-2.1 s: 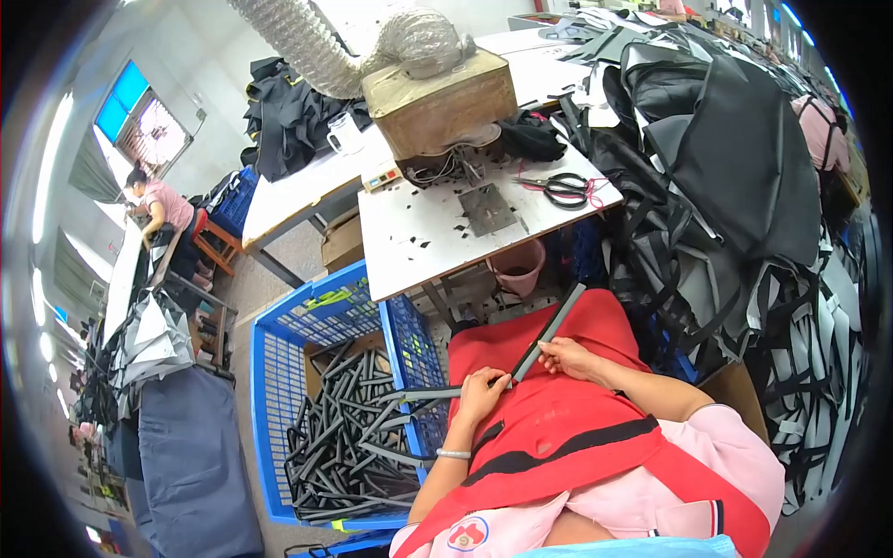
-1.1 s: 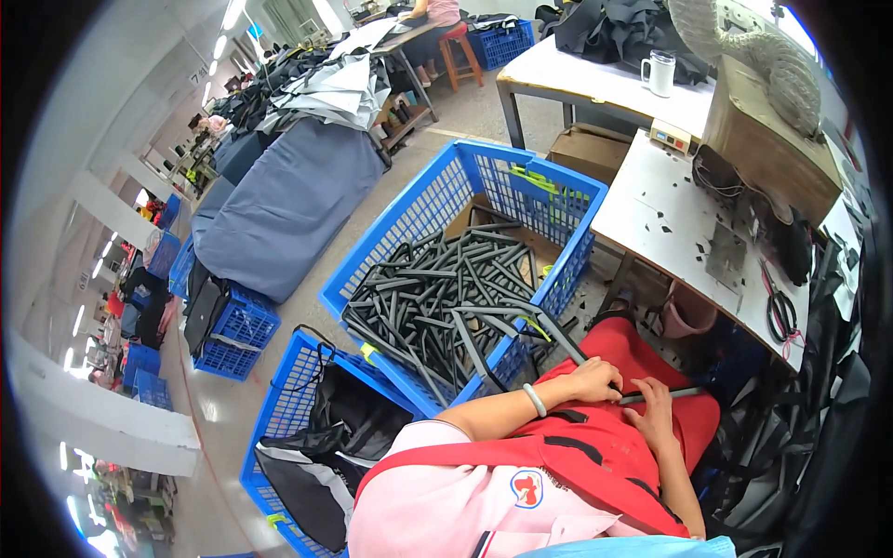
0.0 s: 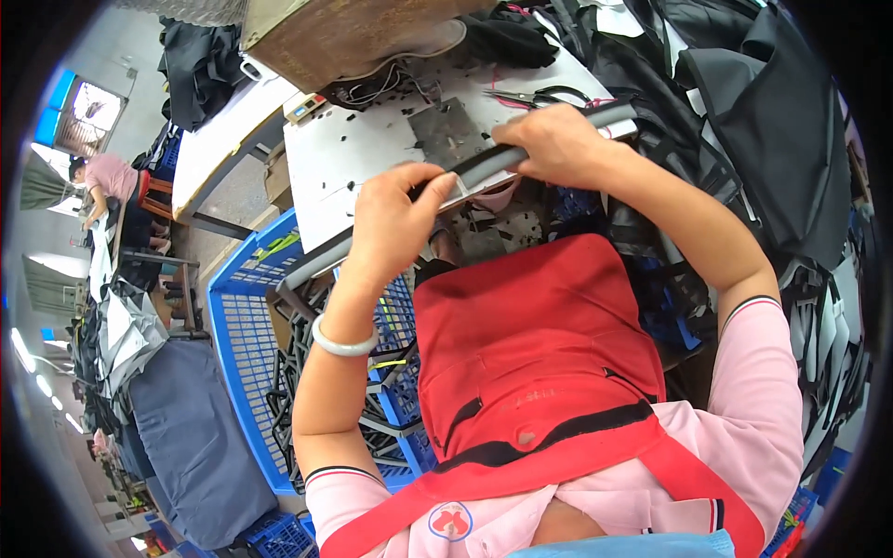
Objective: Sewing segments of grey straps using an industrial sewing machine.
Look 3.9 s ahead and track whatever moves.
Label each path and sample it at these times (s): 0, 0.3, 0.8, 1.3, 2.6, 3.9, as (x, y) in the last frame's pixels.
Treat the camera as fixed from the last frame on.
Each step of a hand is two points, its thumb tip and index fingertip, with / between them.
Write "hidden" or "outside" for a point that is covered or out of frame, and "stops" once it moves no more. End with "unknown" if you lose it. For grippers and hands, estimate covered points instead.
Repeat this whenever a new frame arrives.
black-handled scissors: (539, 98) (539, 98) (539, 98) (539, 98) (533, 154) (543, 111)
long chain of grey strap segments: (453, 183) (438, 147) (435, 127) (429, 113) (422, 199) (339, 205)
bundle of cut grey straps: hidden hidden hidden hidden (555, 164) (598, 128)
left hand: (448, 181)/(441, 181) (439, 149)/(434, 150) (433, 127)/(428, 131) (417, 113)/(420, 115) (425, 188)/(427, 190) (425, 122)/(418, 117)
right hand: (512, 167)/(509, 146) (506, 137)/(501, 113) (492, 120)/(484, 96) (485, 100)/(481, 79) (562, 184)/(551, 171) (561, 126)/(567, 106)

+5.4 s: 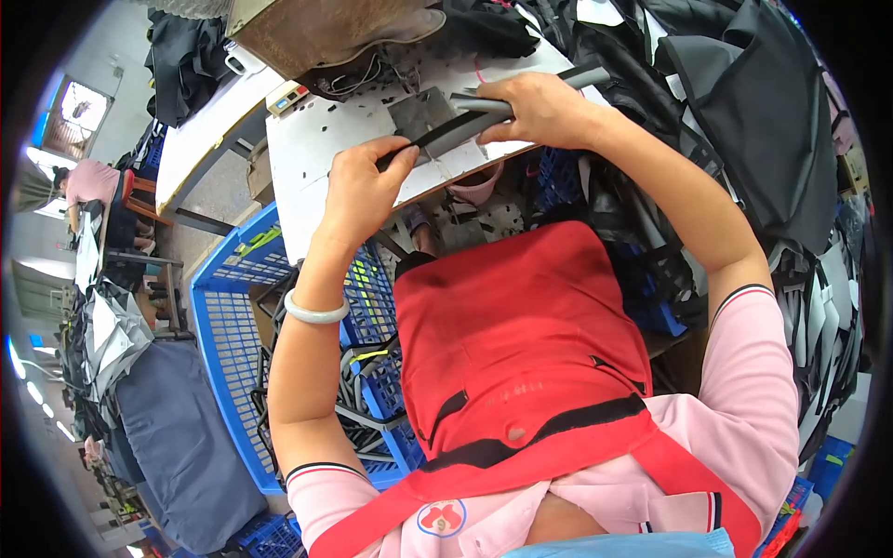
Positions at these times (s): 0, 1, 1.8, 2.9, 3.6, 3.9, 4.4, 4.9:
long chain of grey strap segments: (414, 153) (410, 104) (388, 256) (397, 133) (387, 125) (363, 179) (391, 188) (410, 118)
bundle of cut grey straps: (523, 95) (513, 62) (491, 150) (498, 85) (495, 71) (489, 119) (509, 111) (513, 74)
left hand: (413, 153)/(407, 149) (404, 100)/(408, 104) (429, 182)/(440, 195) (399, 126)/(394, 132) (385, 113)/(385, 122) (377, 131)/(376, 137) (401, 162)/(413, 188) (405, 121)/(400, 126)
right hand: (484, 140)/(481, 97) (473, 95)/(476, 58) (473, 185)/(458, 155) (477, 116)/(473, 68) (468, 101)/(468, 54) (469, 140)/(459, 115) (496, 146)/(477, 104) (494, 103)/(485, 51)

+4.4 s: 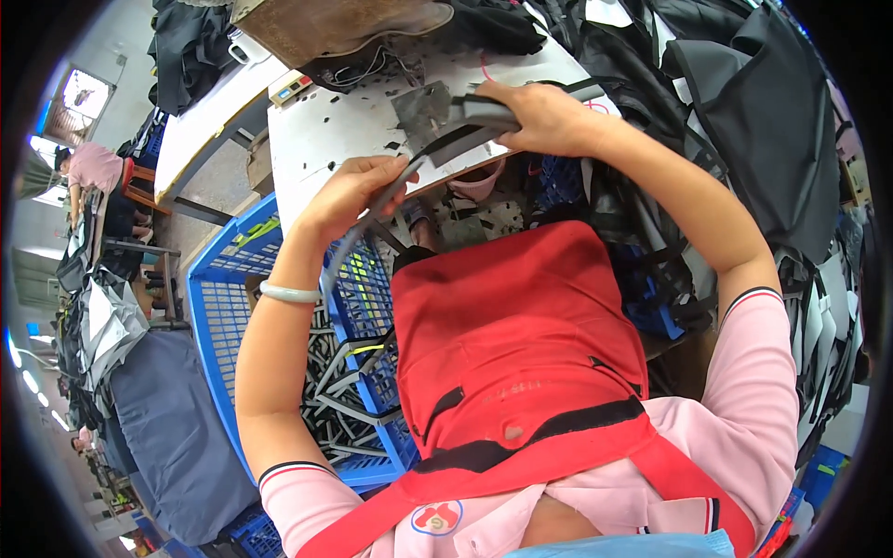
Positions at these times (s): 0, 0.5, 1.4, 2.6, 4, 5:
long chain of grey strap segments: (395, 181) (416, 112) (415, 226) (460, 218) (421, 139) (417, 95)
bundle of cut grey straps: (516, 109) (522, 71) (485, 188) (546, 163) (530, 113) (518, 67)
left hand: (406, 155)/(417, 182) (412, 114)/(406, 120) (462, 125)/(455, 128) (455, 222)/(445, 245) (433, 144)/(424, 139) (413, 93)/(416, 95)
right hand: (502, 143)/(484, 100) (501, 100)/(494, 48) (447, 222)/(435, 212) (536, 185)/(526, 147) (522, 139)/(518, 105) (496, 92)/(498, 45)

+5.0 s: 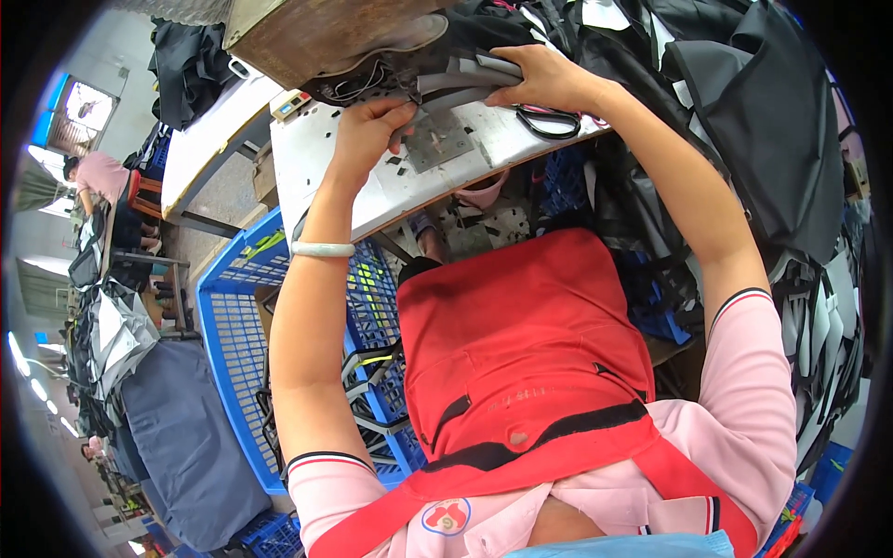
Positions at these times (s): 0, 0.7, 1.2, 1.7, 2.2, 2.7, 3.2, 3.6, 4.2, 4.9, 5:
long chain of grey strap segments: (413, 109) (391, 260) (420, 134) (412, 109) (299, 244) (297, 250) (305, 266) (308, 276) (327, 257) (385, 312) (427, 308)
bundle of cut grey straps: (513, 75) (487, 175) (537, 82) (531, 70) (601, 262) hidden hidden hidden hidden hidden hidden
left hand: (408, 107)/(412, 108) (433, 174)/(436, 184) (417, 133)/(412, 139) (407, 112)/(407, 121) (348, 162)/(344, 168) (340, 164)/(334, 161) (352, 168)/(349, 168) (354, 174)/(353, 176) (369, 169)/(368, 167) (437, 196)/(442, 191) (499, 234)/(504, 228)
right hand: (492, 103)/(492, 53) (489, 201)/(476, 177) (525, 113)/(516, 75) (512, 94)/(506, 63) (590, 281)/(573, 239) (633, 346)/(629, 330) (533, 312)/(529, 308) (533, 310)/(531, 306) (523, 300)/(524, 298) (483, 311)/(479, 298) (461, 313)/(455, 301)

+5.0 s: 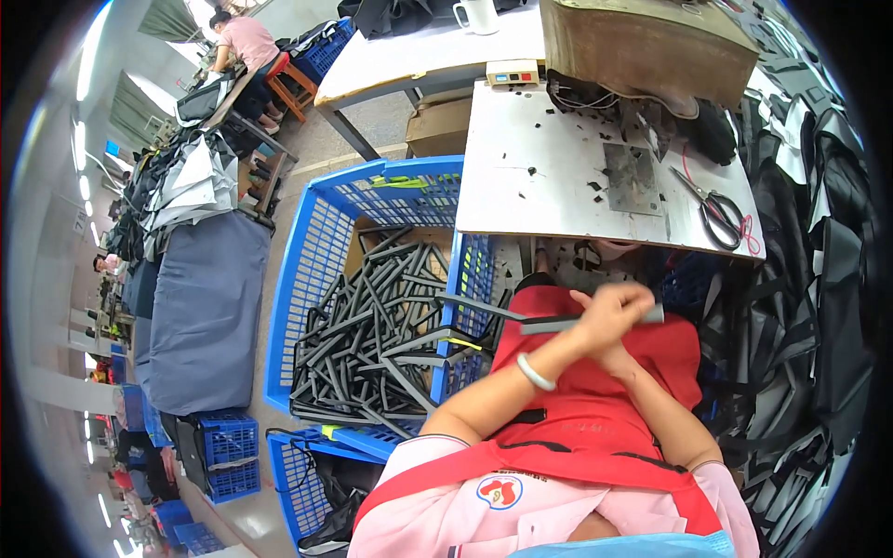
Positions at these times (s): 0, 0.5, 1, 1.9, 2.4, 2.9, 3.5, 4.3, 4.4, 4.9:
black-handled scissors: (713, 212) (713, 212) (713, 212) (713, 212) (713, 212) (713, 212) (713, 212) (713, 212) (713, 212) (681, 214)
long chain of grey strap segments: (551, 325) (588, 332) (510, 323) (636, 191) (636, 169) (635, 151) (614, 146) (596, 195) (596, 199) (598, 223)
left hand: (645, 297)/(648, 294) (580, 331)/(575, 333) (631, 341)/(622, 349) (647, 195)/(640, 193) (642, 168)/(634, 168) (634, 151)/(630, 154) (636, 156)/(633, 155) (602, 193)/(597, 187) (602, 199)/(596, 192) (601, 222)/(600, 215)
right hand: (570, 344)/(568, 331) (630, 330)/(625, 317) (638, 358)/(631, 309) (672, 212)/(678, 191) (667, 186)/(665, 160) (663, 173)/(661, 144) (667, 172)/(669, 146) (662, 235)/(667, 219) (677, 229)/(679, 209) (688, 237)/(693, 218)

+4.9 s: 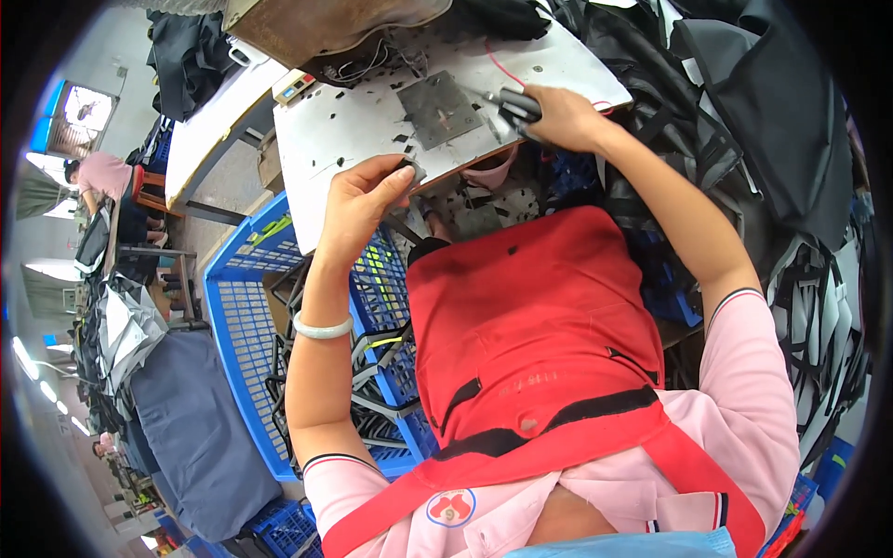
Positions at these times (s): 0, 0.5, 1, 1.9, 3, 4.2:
black-handled scissors: (511, 109) (495, 208) (498, 209) (517, 125) (555, 90) (555, 90)
long chain of grey strap segments: (407, 174) (409, 182) (420, 189) (438, 189) (475, 206) (428, 105)
small bunch of cut grey straps: (544, 117) (540, 214) (549, 209) (584, 141) (556, 154) (545, 56)
left hand: (407, 173)/(410, 165) (413, 185)/(416, 173) (431, 191)/(432, 182) (434, 192)/(441, 187) (463, 220)/(469, 198) (425, 105)/(425, 110)
right hand: (532, 127)/(530, 104) (505, 249)/(507, 196) (503, 245)/(517, 190) (531, 150)/(537, 124) (505, 193)/(507, 164) (493, 101)/(495, 57)

